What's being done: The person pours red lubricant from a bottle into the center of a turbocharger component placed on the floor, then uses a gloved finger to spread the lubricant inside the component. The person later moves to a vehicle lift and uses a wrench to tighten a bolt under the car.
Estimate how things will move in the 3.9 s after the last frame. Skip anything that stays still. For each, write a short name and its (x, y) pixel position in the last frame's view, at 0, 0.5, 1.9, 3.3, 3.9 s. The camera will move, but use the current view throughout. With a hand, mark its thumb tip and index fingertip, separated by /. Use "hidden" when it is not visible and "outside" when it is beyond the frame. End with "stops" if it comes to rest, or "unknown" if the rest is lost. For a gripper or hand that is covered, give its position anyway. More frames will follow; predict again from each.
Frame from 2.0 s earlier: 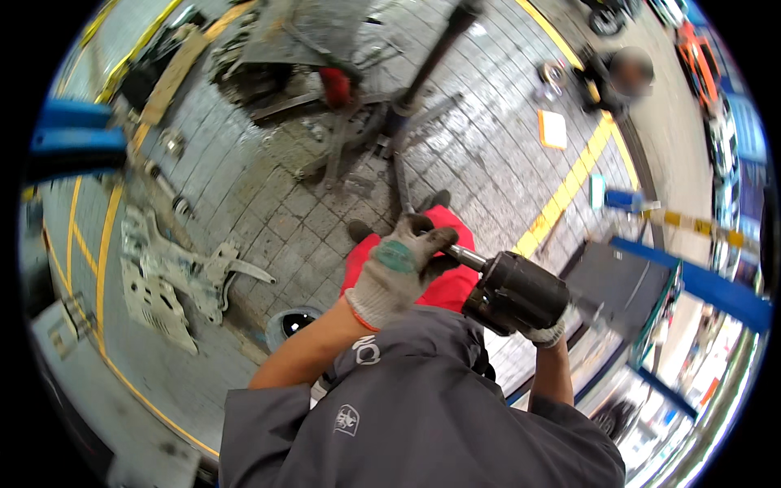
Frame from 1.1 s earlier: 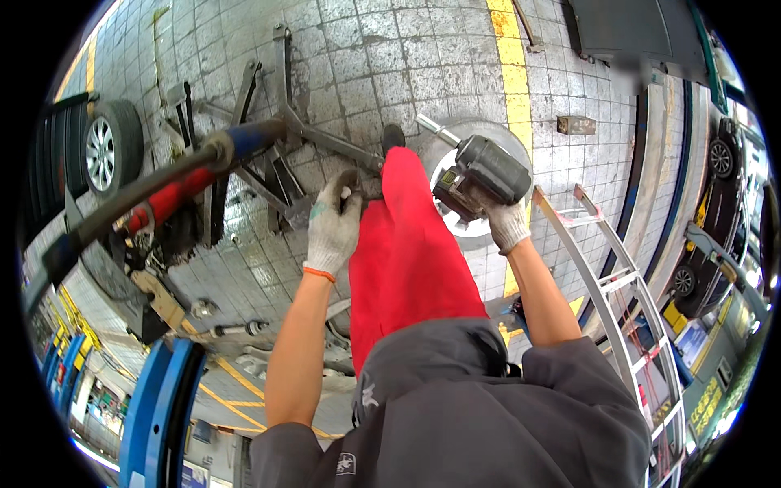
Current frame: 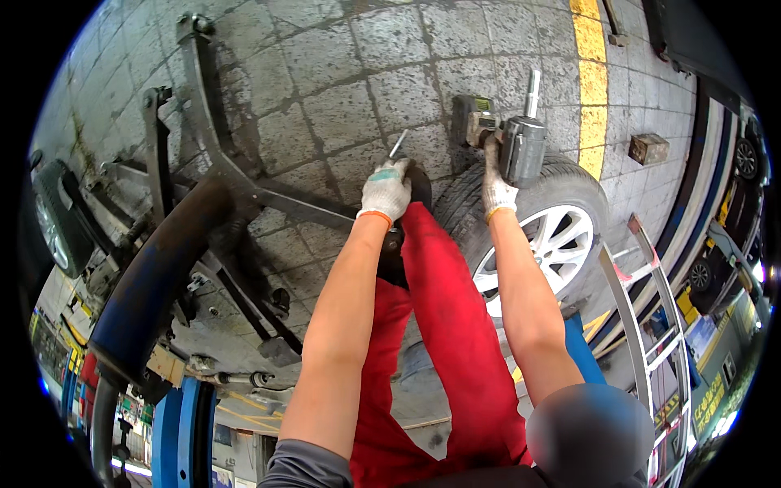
long silver bolt: (398, 144) (362, 141) (362, 141) hidden hidden
metal mount bracket: hidden (184, 296) (212, 355) (395, 130) (395, 130)
left hand: (407, 178)/(405, 160) (235, 314)/(233, 306) (238, 366)/(216, 353) (326, 49)/(309, 39) (490, 173)/(498, 150)
right hand: (489, 137)/(496, 130) (504, 179)/(504, 175) (485, 222)/(498, 200) (524, 188)/(542, 199) (520, 199)/(537, 206)

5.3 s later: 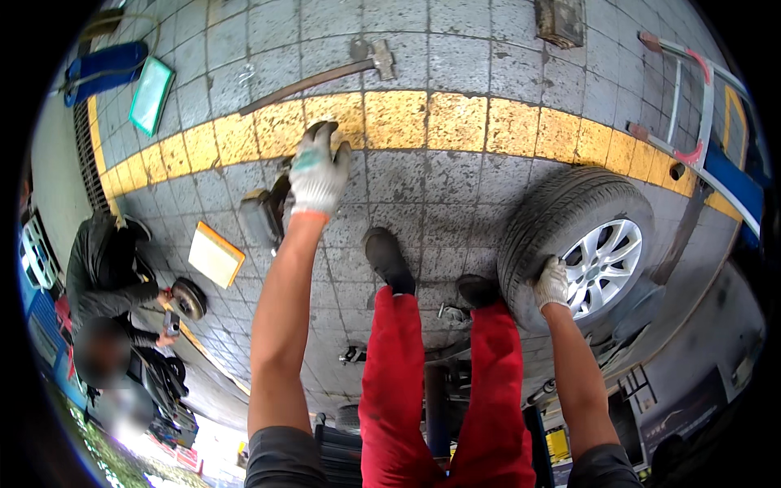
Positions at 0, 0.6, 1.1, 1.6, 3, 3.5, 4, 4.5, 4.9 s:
long-handled sledgehammer: (330, 76) (329, 84) (316, 305) outside outside outside hidden hidden hidden
left hand: (341, 147)/(318, 126) (334, 88)/(322, 78) (341, 375)/(318, 349) outside outside outside outside unknown
right hand: (531, 281)/(550, 262) (526, 282)/(547, 264) (426, 308)/(426, 283) outside outside outside unknown

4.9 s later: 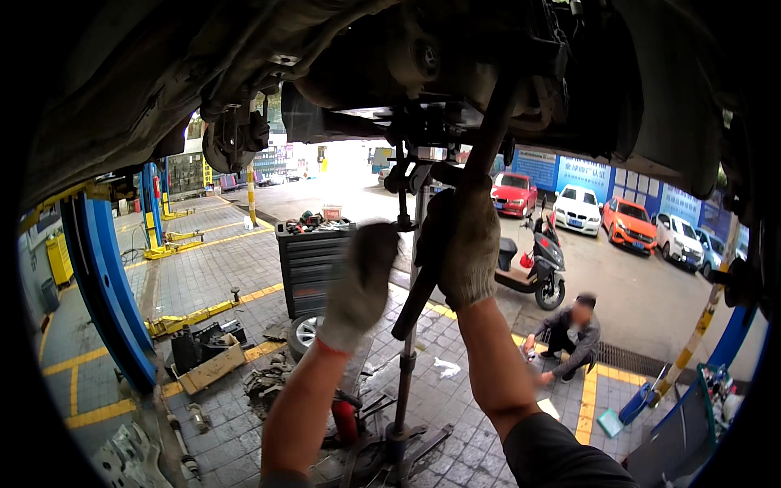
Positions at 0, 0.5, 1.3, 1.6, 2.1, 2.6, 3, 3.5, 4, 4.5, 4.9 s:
long-handled sledgehammer: (480, 165) (453, 167) (460, 165) (568, 193) (489, 160) (457, 166) (559, 178) (532, 163) (494, 153) (456, 153) (456, 149)
left hand: (393, 243)/(395, 232) (441, 105)/(407, 104) (449, 111)/(419, 104) (444, 112)/(411, 102) (444, 110)/(418, 104) (437, 110)/(412, 101) (444, 111)/(416, 100) (440, 110)/(415, 100) (441, 109)/(416, 100) (416, 112)/(403, 99) (367, 57)/(371, 47)
right hand: (462, 179)/(437, 187) (456, 163)/(420, 179) (461, 163)/(453, 171) (558, 184)/(525, 184) (473, 163)/(459, 177) (450, 177)/(448, 175) (508, 178)/(506, 173) (496, 164)/(487, 165) (470, 168)/(462, 170) (442, 161)/(418, 185) (441, 159)/(418, 178)

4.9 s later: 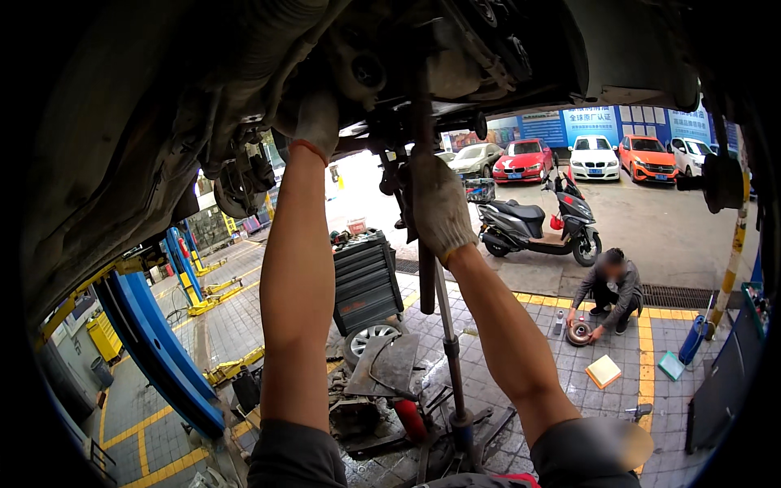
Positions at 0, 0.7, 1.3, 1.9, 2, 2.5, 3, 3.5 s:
long-handled sledgehammer: (423, 140) (445, 136) (532, 254) (566, 362) (571, 372) (576, 444) (604, 484) (599, 487)
rubber and metal mount bushing: hidden hidden (368, 295) (437, 400) (447, 407) (491, 395) (515, 374) (574, 375)
left hand: (330, 81)/(331, 71) (321, 76)/(333, 68) (354, 280)/(373, 258) (437, 422)/(431, 398) (456, 432)/(439, 400) (489, 396)/(485, 396) (490, 374)/(522, 375) (561, 383)/(552, 393)
right hand: (410, 154)/(401, 176) (428, 149)/(414, 173) (514, 272)/(495, 282) (542, 372)/(539, 374) (548, 383)/(547, 385) (570, 451)/(579, 455) outside outside

